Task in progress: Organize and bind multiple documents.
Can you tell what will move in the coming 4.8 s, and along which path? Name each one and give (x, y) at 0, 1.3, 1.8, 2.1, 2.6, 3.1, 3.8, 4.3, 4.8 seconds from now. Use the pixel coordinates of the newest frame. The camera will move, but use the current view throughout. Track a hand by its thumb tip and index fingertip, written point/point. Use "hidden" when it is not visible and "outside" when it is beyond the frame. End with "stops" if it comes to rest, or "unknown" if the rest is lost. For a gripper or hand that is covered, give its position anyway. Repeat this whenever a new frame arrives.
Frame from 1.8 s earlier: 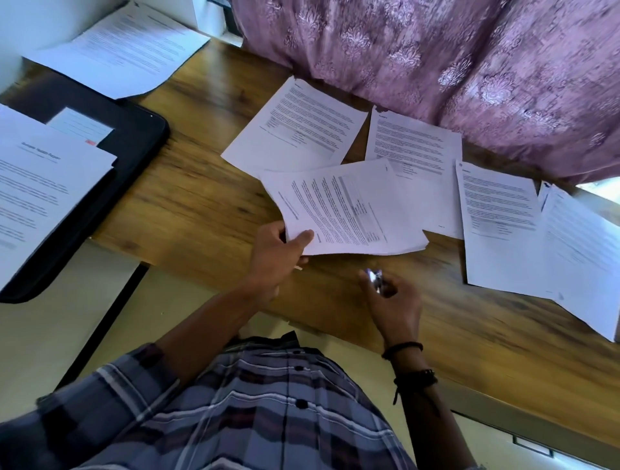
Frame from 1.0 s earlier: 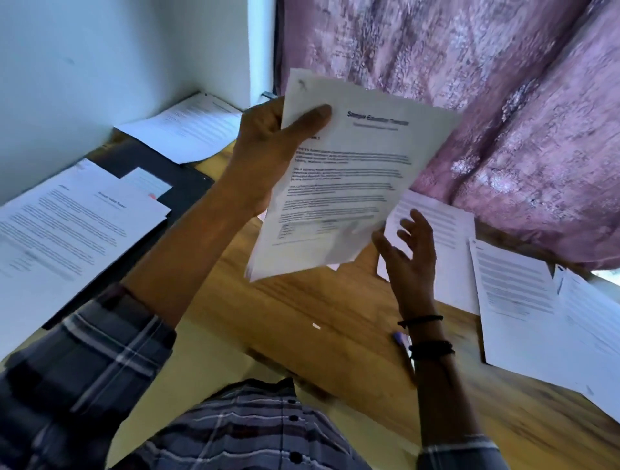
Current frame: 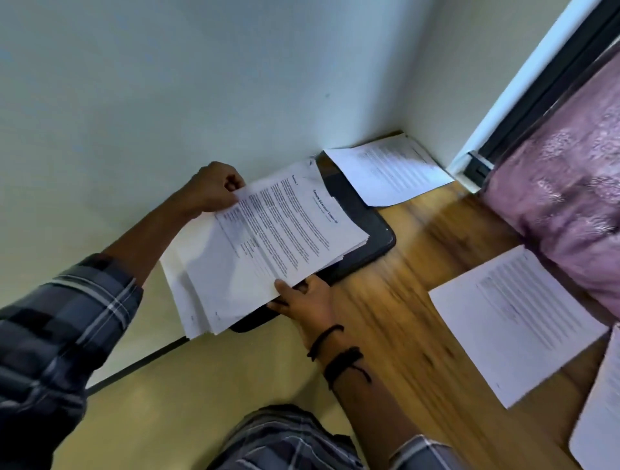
stapled education transcript packet: (269, 242) (280, 248) stops
internship document with title page: (389, 170) (435, 207) (485, 360) (482, 370) (448, 317) (430, 287) (499, 344) (579, 348) (576, 360)
printed white sheet: (516, 320) (516, 320) (516, 320) (516, 320) (550, 323) (523, 319) outside hidden hidden
left hand: (235, 201)/(240, 192) (449, 244)/(457, 235) (471, 338)/(450, 317) (456, 335)/(449, 331) (420, 286)/(422, 279) (405, 255)/(406, 251) (467, 295)/(474, 298) (551, 316)/(555, 305) (557, 363)/(571, 349)
right hand: (278, 283)/(281, 275) (501, 266)/(466, 273) (525, 396)/(522, 368) (541, 417)/(536, 394) (520, 341)/(536, 364) (496, 345)/(534, 350) (619, 450)/(584, 391) outside (606, 436)/outside

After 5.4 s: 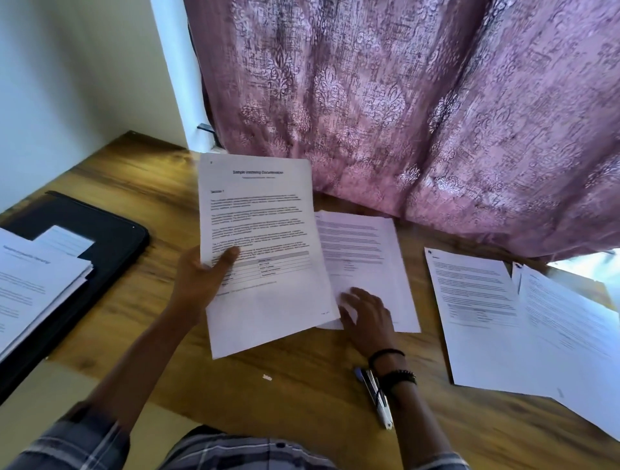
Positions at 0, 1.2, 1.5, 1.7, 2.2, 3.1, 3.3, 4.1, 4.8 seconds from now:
internship document with title page: (263, 250) (273, 261) (292, 259) (299, 241) (315, 245) (347, 302) (359, 310) (376, 316) (452, 296)
printed white sheet: (366, 266) (368, 237) (368, 240) (374, 248) hidden hidden hidden hidden hidden
printed white sheet: (481, 320) (481, 320) (481, 320) (481, 320) (481, 320) (453, 327) (453, 331) (489, 298) (523, 298)
left hand: (237, 250)/(235, 242) (243, 255)/(244, 247) (260, 251)/(265, 245) (269, 240)/(271, 226) (280, 248)/(277, 230) (325, 286)/(322, 275) (337, 294)/(333, 280) (350, 296)/(346, 281) (429, 282)/(426, 264)
right hand: (343, 305)/(350, 288) (375, 273)/(381, 253) (369, 274)/(355, 264) (353, 267)/(349, 256) (347, 279)/(356, 260) (468, 352)/(488, 347) (483, 350)/(521, 343) (546, 340)/(551, 326) (518, 349)/(511, 325)

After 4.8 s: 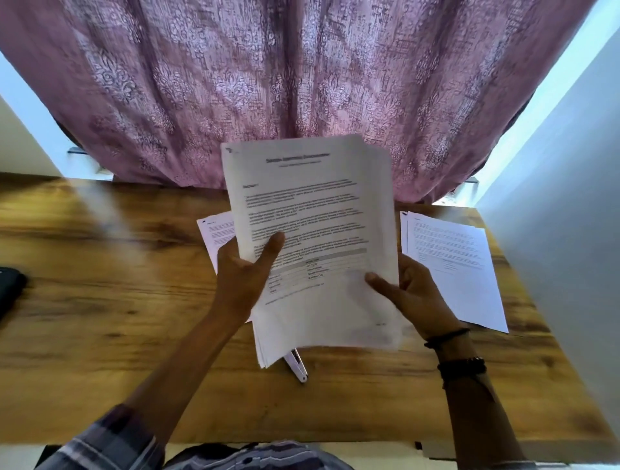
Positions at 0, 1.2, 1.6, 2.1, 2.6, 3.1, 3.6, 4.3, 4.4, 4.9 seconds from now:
internship document with title page: (310, 244) (316, 268) (315, 279) (311, 288) (302, 295) (231, 238) (162, 238) (179, 234) (225, 234) (248, 257)
printed white sheet: (455, 266) (446, 268) (433, 274) (421, 258) (376, 254) (260, 145) hidden hidden hidden hidden
printed white sheet: (218, 237) (218, 237) (218, 237) (218, 237) (218, 237) (218, 237) (272, 263) (303, 274) (307, 275) (338, 285)
left hand: (284, 237)/(279, 223) (293, 260)/(285, 244) (291, 272)/(280, 255) (281, 278)/(275, 263) (259, 285)/(259, 280) (190, 254)/(175, 233) (144, 267)/(139, 249) (146, 238)/(155, 218) (165, 235)/(171, 218) (211, 243)/(212, 238)
right hand: (373, 273)/(367, 255) (462, 287)/(503, 293) (456, 295)/(479, 296) (462, 274)/(463, 253) (386, 290)/(385, 258) (262, 271)/(261, 250) (275, 259)/(299, 253) (292, 266)/(293, 257) (285, 259)/(289, 251) (301, 262)/(300, 255)

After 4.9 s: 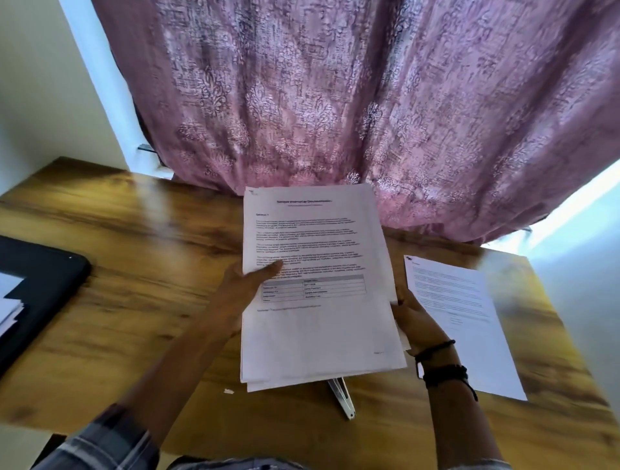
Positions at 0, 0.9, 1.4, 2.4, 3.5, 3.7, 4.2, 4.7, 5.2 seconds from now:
internship document with title page: (315, 283) (353, 282) (364, 275) (281, 293) (256, 287) (257, 237) (236, 235) (240, 226) (245, 241)
printed white sheet: (463, 320) (458, 319) (448, 240) (359, 240) hidden hidden hidden hidden hidden
left hand: (285, 264)/(280, 257) (332, 272)/(321, 263) (321, 256)/(320, 237) (241, 283)/(259, 276) (213, 262)/(212, 245) (202, 235)/(204, 217) (209, 250)/(202, 229) (210, 237)/(204, 223) (212, 250)/(211, 238)
right hand: (371, 297)/(364, 287) (465, 341)/(494, 348) (421, 297)/(426, 297) (351, 286)/(337, 279) (313, 275)/(305, 266) (294, 270)/(293, 253) (271, 276)/(288, 255) (263, 262)/(269, 246) (278, 266)/(284, 251)

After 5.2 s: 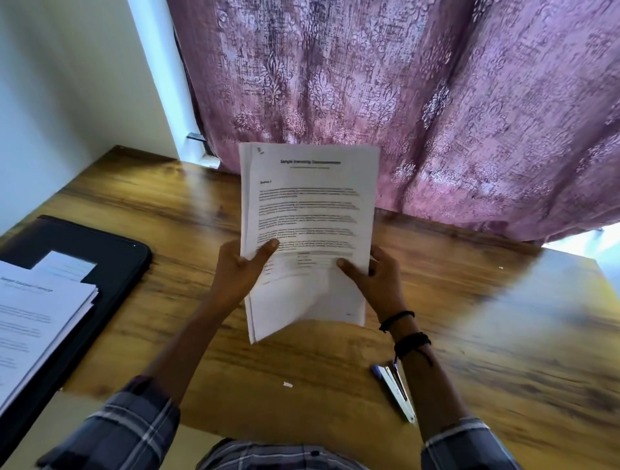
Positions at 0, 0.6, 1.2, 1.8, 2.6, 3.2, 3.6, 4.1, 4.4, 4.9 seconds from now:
small purple and silver stapler: (395, 390) (395, 390) (395, 390) (395, 390) (395, 390) (395, 390) (389, 375) (319, 375) (310, 380) (307, 364)
internship document with title page: (308, 237) (322, 240) (330, 240) (327, 255) (325, 287) (329, 287) (328, 288) (326, 297) (322, 300) (319, 301)
left hand: (276, 245)/(275, 234) (217, 230)/(244, 217) (284, 255)/(285, 241) (283, 258)/(282, 248) (275, 296)/(259, 280) (278, 328)/(276, 319) (282, 334)/(280, 323) (287, 345)/(285, 334) (286, 346)/(282, 334) (295, 349)/(288, 338)
right hand: (340, 263)/(347, 249) (375, 281)/(378, 257) (386, 267)/(396, 253) (381, 273)/(388, 258) (391, 296)/(393, 290) (389, 337)/(417, 329) (377, 381)/(396, 381) (317, 346)/(298, 371) (306, 344)/(285, 369) (298, 335)/(283, 344)

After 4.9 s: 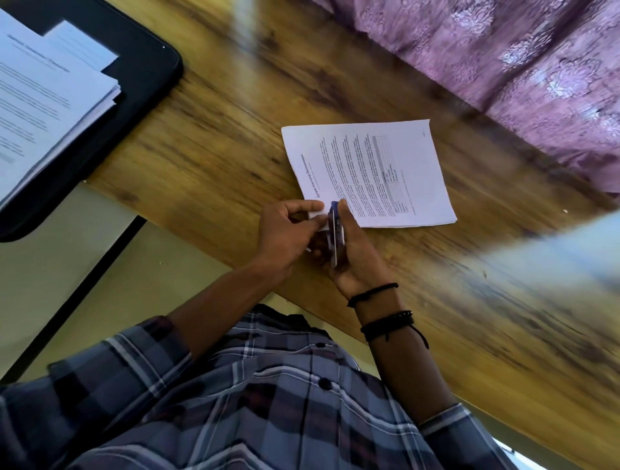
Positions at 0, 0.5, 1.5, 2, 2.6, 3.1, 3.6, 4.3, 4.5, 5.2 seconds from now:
small purple and silver stapler: (335, 234) (329, 233) (404, 235) (367, 141) (348, 121) (348, 121) (348, 121) (348, 121) (348, 121) hidden
stapled education transcript packet: (44, 97) (44, 97) (44, 97) (44, 97) (44, 97) (44, 97) (44, 97) (44, 97) outside hidden
internship document with title page: (368, 174) (367, 178) (362, 176) (296, 180) (289, 177) (238, 110) (59, 125) (4, 127) outside (371, 46)
left hand: (327, 216)/(322, 204) (323, 187)/(312, 195) (311, 198)/(302, 188) (224, 154)/(210, 147) (229, 148)/(228, 135) (156, 11)/(171, 1) outside outside outside (289, 40)/outside
right hand: (335, 202)/(315, 207) (325, 201)/(324, 201) (390, 237)/(392, 237) (360, 142)/(361, 139) (341, 126)/(350, 110) (280, 142)/(271, 119) (121, 176)/(125, 154) outside/(67, 142) (18, 156)/(59, 145) (378, 143)/(394, 109)

